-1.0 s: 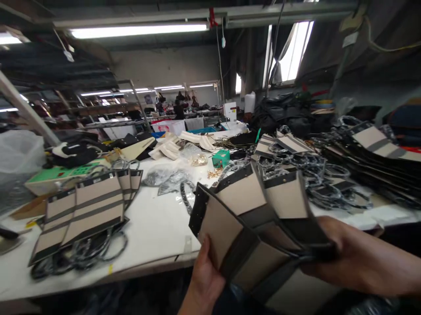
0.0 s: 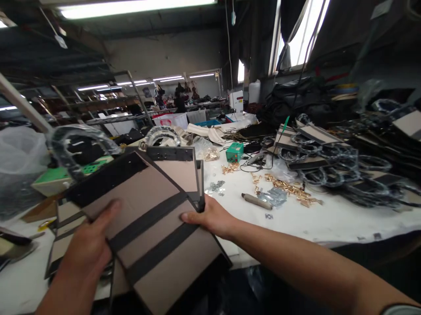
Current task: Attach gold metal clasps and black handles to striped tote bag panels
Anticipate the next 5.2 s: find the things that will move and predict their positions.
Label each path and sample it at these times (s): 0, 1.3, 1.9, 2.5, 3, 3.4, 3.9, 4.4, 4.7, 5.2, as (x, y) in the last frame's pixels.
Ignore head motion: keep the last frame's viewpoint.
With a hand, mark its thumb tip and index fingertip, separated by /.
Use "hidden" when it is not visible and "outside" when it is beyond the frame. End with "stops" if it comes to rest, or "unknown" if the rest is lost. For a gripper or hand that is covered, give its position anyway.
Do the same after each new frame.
stack of striped bag panels: (158, 219) (182, 212) stops
striped bag panel with black handle: hidden (265, 298) outside (257, 269) (248, 276) (243, 280) (243, 273) (242, 280) (243, 277) (239, 271)
left hand: (130, 198)/(127, 193) (240, 259)/(247, 263) (267, 262)/(257, 246) (273, 231)/(266, 223) (266, 233)/(264, 232) (266, 234)/(264, 232) (268, 245)/(269, 237) (272, 249)/(265, 231) (272, 251)/(265, 232) (271, 250)/(268, 233)
right hand: (183, 219)/(181, 205) outside outside/(295, 257) (300, 283)/(300, 297) (294, 289)/outside (308, 270)/(304, 262) (281, 242)/(272, 232) (276, 235)/(268, 228) (278, 237)/(268, 228) (277, 241)/(267, 228)

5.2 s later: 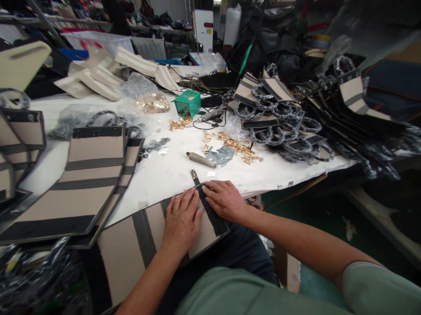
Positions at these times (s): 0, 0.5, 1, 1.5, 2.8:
small silver backing plate: hidden hidden (223, 164) (198, 189) (203, 189)
left hand: (199, 209)/(201, 193) (199, 210)/(198, 192) (199, 210)/(199, 192) (198, 205)/(198, 192) (197, 195)/(199, 190)
right hand: (207, 200)/(200, 189) (228, 163)/(224, 160) (222, 166)/(219, 166) (201, 191)/(197, 192) (207, 192)/(204, 192)

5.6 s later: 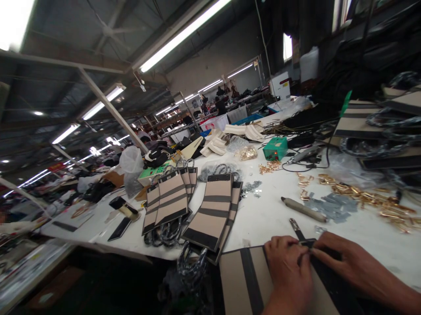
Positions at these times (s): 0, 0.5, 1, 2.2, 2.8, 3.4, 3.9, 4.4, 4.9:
striped bag panel with black handle: (266, 284) (263, 282) (270, 277) (265, 279) (280, 295) (261, 271) (273, 296) (265, 275) (266, 275)
small silver backing plate: (320, 229) (320, 229) (326, 225) (330, 277) hidden hidden (330, 284) (330, 276) (332, 277)
left hand: (308, 256)/(311, 252) (309, 255)/(312, 250) (306, 248)/(311, 245) (310, 247)/(312, 245) (311, 254)/(313, 252) (313, 261)/(315, 254) (310, 259)/(312, 257) (311, 248)/(311, 245) (310, 247)/(312, 244)
right hand: (313, 250)/(318, 254) (315, 254)/(311, 253) (331, 229)/(325, 225) (329, 273)/(325, 272) (331, 281)/(328, 275) unknown

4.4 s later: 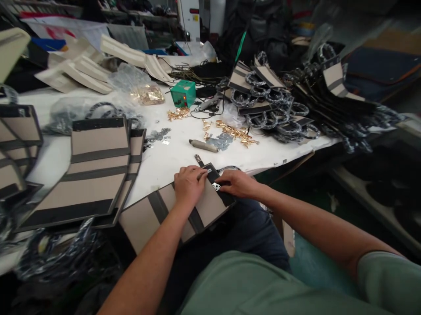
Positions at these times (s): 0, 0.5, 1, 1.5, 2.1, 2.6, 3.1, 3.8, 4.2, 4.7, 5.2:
right hand: (221, 189)/(214, 184) (221, 189)/(215, 182) (225, 186)/(211, 179) (220, 187)/(215, 180) (221, 187)/(222, 187) (223, 186)/(222, 190) (217, 192)/(211, 180) (217, 178)/(215, 180) (218, 182)/(215, 185) (217, 183)/(215, 182) (212, 151)/(210, 147)

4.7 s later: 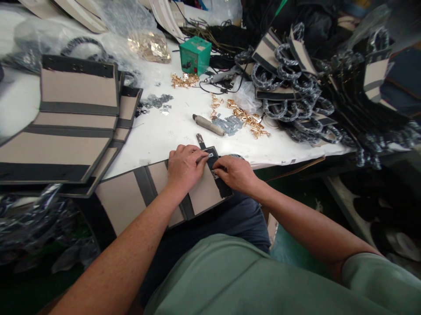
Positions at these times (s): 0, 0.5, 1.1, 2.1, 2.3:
striped bag panel with black handle: (161, 191) (162, 193) (163, 193) (164, 197) (165, 200)
gray-handled hand tool: (209, 125) (209, 127) (224, 121) hidden hidden
left hand: (207, 158)/(208, 156) (205, 157)/(207, 156) (204, 154)/(206, 154) (202, 155)/(199, 151) (202, 152)/(195, 157)
right hand: (215, 171)/(214, 169) (218, 132)/(217, 127) (229, 111)/(225, 112) unknown

